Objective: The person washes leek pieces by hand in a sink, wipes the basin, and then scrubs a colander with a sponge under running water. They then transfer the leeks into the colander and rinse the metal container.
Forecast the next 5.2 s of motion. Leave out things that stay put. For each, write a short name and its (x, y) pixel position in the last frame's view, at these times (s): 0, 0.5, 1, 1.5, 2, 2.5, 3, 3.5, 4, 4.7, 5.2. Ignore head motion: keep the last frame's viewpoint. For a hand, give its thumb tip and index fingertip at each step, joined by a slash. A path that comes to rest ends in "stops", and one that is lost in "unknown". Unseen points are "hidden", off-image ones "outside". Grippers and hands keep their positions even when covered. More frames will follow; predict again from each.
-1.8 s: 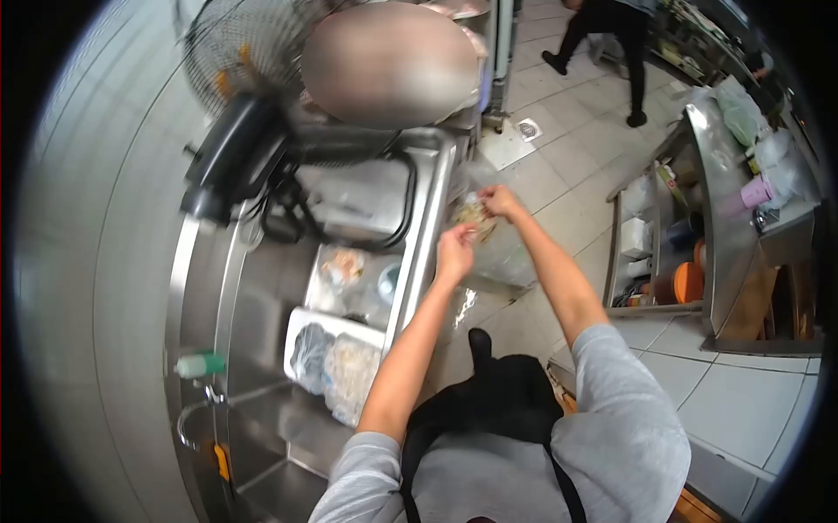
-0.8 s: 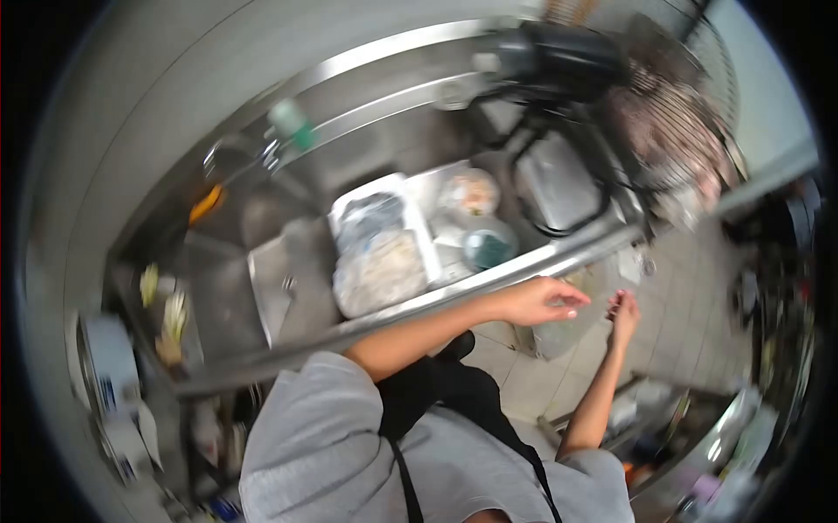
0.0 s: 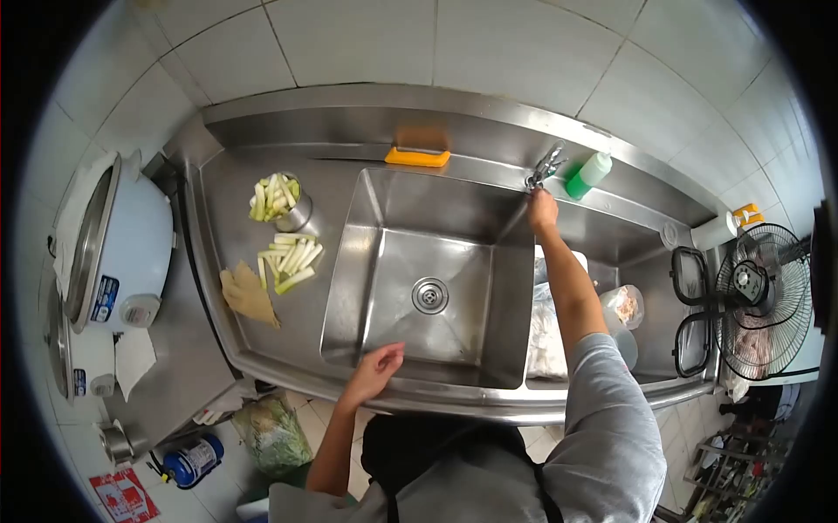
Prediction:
left hand: (400, 356)/(402, 345) (455, 327)/(458, 314) (533, 330)/(526, 316) (534, 326)/(526, 312) (526, 318)/(520, 303) (506, 267)/(506, 257) (486, 196)/(499, 196) (476, 218)/(488, 214) (511, 223)/(510, 221) (489, 201)/(495, 202) (506, 231)/(503, 226)
right hand: (526, 197)/(531, 190) (635, 294)/(637, 293) (680, 420)/(680, 420) (689, 417)/(687, 421) (714, 371)/(707, 368) (563, 165)/(561, 163) (508, 201)/(503, 199) (497, 217)/(490, 214) (528, 198)/(532, 187) (513, 208)/(508, 201) (521, 207)/(522, 191)

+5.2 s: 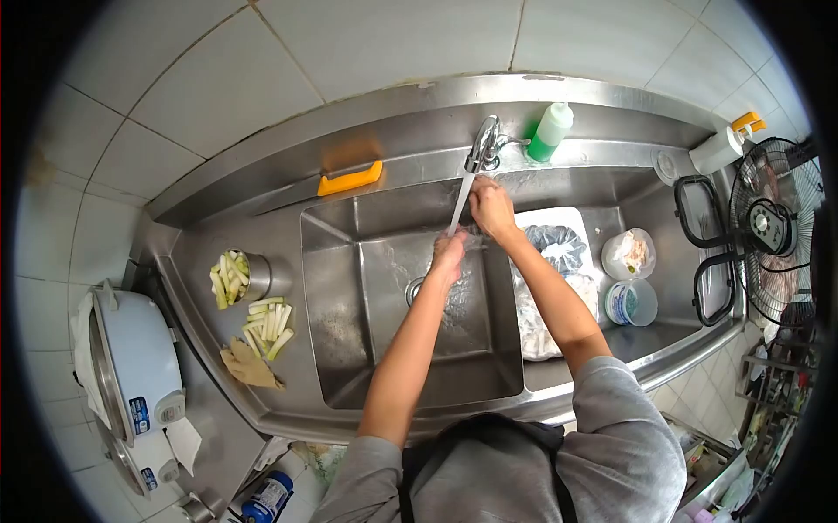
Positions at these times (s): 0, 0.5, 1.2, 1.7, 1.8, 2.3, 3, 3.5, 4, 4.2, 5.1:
tan cleaning cloth: (250, 365) (250, 365) (250, 365) (250, 365) (250, 365) (250, 365) (250, 365) (250, 365) (250, 365) (250, 361) (473, 407)
left hand: (465, 231)/(462, 224) (443, 232)/(446, 222) (457, 240)/(453, 229) (433, 228)/(450, 223) (421, 216)/(437, 215) (377, 274)/(377, 269) (363, 311)/(362, 308) (387, 275)/(390, 272) (322, 399)/(316, 384) (249, 376)/(240, 365) (486, 415)/(472, 410)
right hand: (475, 198)/(472, 178) (488, 185)/(483, 172) (487, 183)/(477, 156) (438, 223)/(435, 235) (441, 208)/(434, 218) (398, 335)/(390, 337) (426, 349)/(436, 352) (405, 281)/(399, 292) (438, 383)/(445, 371) (446, 241)/(440, 246) (432, 243)/(433, 250)

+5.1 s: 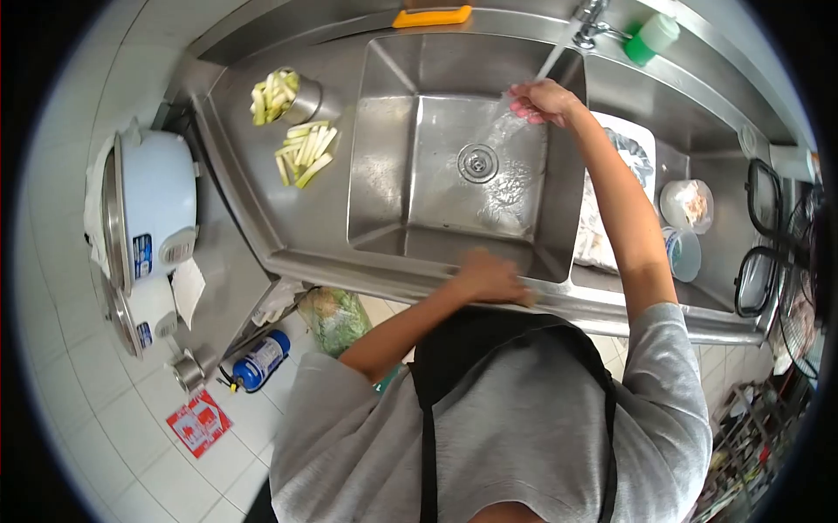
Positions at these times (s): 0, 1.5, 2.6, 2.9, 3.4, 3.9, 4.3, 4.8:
tan cleaning cloth: (508, 285) (568, 126) (412, 220) (377, 244) (527, 163) (456, 112) (382, 246) (518, 98)
left hand: (526, 291)/(511, 283) (581, 60)/(574, 53) (428, 30)/(429, 24) (409, 63)/(412, 59) (476, 99)/(479, 97) (401, 54)/(408, 46) (359, 90)/(365, 80) (457, 89)/(465, 90)
right hand: (514, 88)/(512, 97) (558, 117)/(568, 113) (394, 82)/(404, 86) (365, 213)/(374, 217) (529, 170)/(515, 156) (448, 96)/(439, 99) (363, 220)/(374, 218) (513, 66)/(500, 81)

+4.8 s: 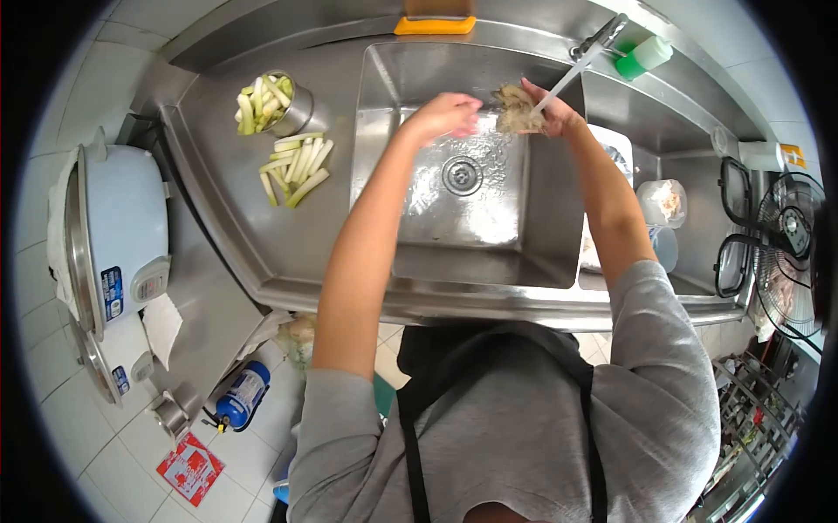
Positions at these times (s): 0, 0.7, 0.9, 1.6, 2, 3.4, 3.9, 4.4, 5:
tan cleaning cloth: (519, 111) (511, 158) (541, 118) (512, 133) (535, 136) hidden hidden (308, 258) hidden
left hand: (480, 103)/(481, 103) (550, 91)/(560, 97) (551, 91)/(560, 96) (506, 90)/(499, 93) (548, 117)/(535, 113) (528, 153)/(533, 150) (570, 247)/(543, 242) (319, 242)/(303, 223) (667, 297)/(674, 282)
right hand: (522, 81)/(506, 95) (510, 132)/(500, 144) (532, 86)/(519, 88) (505, 107)/(501, 121) (593, 60)/(591, 58) (515, 134)/(496, 121) (469, 175)/(483, 190) (505, 231)/(501, 213) (700, 355)/(697, 356)

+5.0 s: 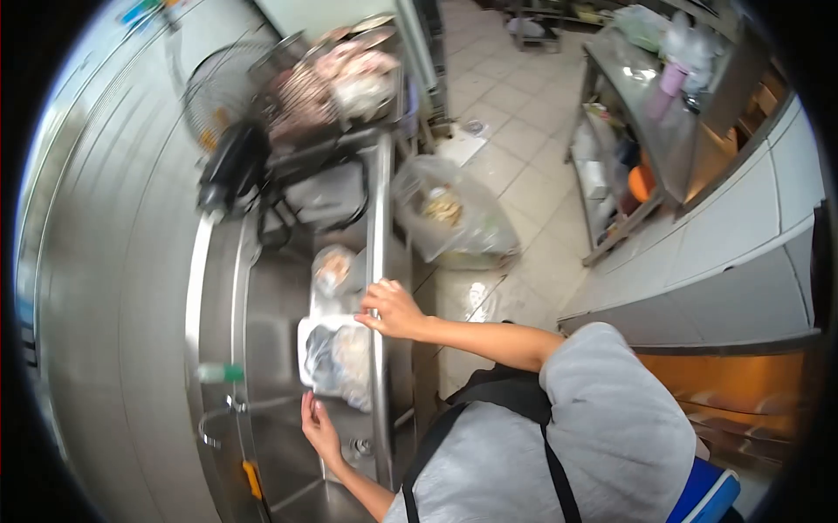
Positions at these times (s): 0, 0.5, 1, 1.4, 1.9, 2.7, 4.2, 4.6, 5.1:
left hand: (320, 403)/(311, 393) (449, 260)/(446, 259) (469, 173)/(467, 179) (495, 85)/(494, 90) (489, 54)/(490, 61) (510, 28)/(506, 30) (611, 5)/(608, 6) (644, 10)/(643, 12) (655, 24)/(655, 25)
right hand: (361, 319)/(371, 310) (575, 225)/(574, 227) (604, 165)/(604, 165) (545, 68)/(543, 69) (554, 56)/(556, 61) (590, 24)/(590, 25) (649, 44)/(649, 45) (665, 47)/(665, 49) (668, 35)/(668, 35)

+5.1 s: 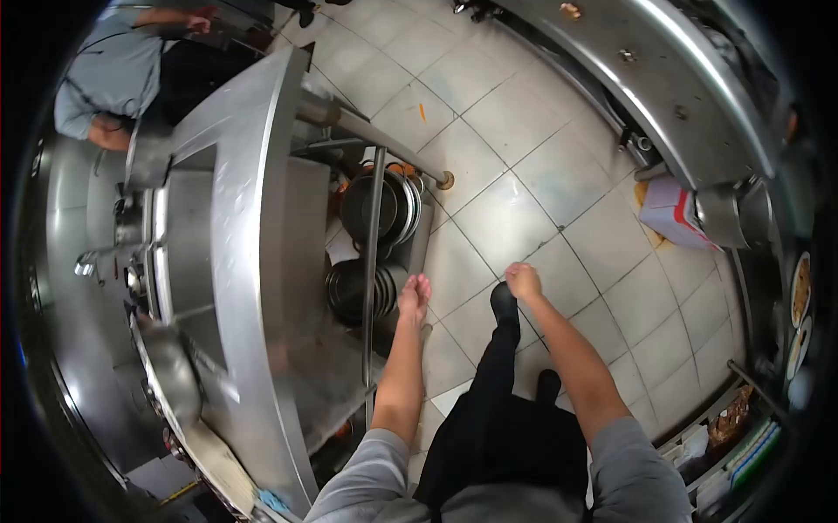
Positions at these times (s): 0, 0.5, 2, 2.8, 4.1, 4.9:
steel colander with two handles: hidden (403, 186) (503, 202) (132, 442) outside outside
left hand: (413, 277)/(417, 274) (374, 227)/(381, 227) (458, 355)/(454, 346) (596, 514)/(596, 510) outside outside
right hand: (510, 269)/(509, 272) (406, 199)/(413, 194) (583, 216)/(576, 208) (105, 439)/(94, 434) outside outside

